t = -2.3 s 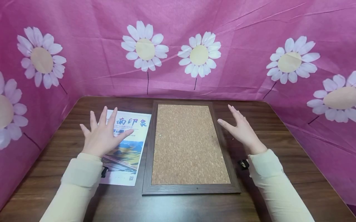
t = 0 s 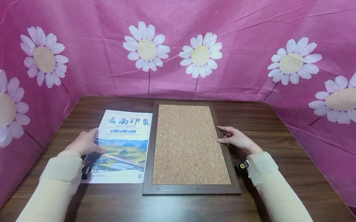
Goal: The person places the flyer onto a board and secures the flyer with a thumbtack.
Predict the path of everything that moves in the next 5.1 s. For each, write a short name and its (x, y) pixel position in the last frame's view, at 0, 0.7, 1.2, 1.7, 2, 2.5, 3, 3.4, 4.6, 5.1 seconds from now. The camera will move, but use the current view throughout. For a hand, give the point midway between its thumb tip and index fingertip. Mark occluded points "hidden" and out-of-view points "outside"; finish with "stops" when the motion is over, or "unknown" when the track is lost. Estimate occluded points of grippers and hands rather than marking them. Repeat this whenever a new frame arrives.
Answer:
printed travel flyer: (121, 145) (120, 141) (117, 125) (117, 111) (119, 104) (127, 99) (140, 108) (153, 118) (179, 137) (183, 140)
left hand: (102, 141) (98, 133) (93, 121) (89, 112) (92, 105) (100, 101) (115, 110) (127, 114) (159, 129) (163, 133)

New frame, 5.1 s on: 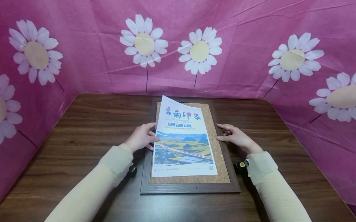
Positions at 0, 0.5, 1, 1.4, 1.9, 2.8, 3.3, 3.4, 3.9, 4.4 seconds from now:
left hand: (161, 132) (164, 134) (164, 134) (163, 134) (160, 138) (153, 135) stops
right hand: (221, 131) (222, 131) (221, 132) (222, 131) (222, 131) (245, 125) (243, 138) (243, 139) stops

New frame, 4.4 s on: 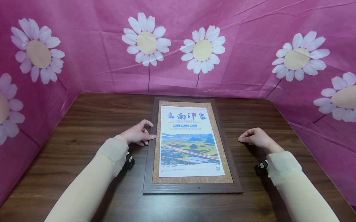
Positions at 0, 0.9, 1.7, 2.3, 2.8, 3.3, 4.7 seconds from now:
small thumbtack: (239, 139) (215, 109) (186, 110) stops
right hand: (244, 140) (221, 110) (190, 110) (188, 113) (187, 113) (188, 113) (191, 112)

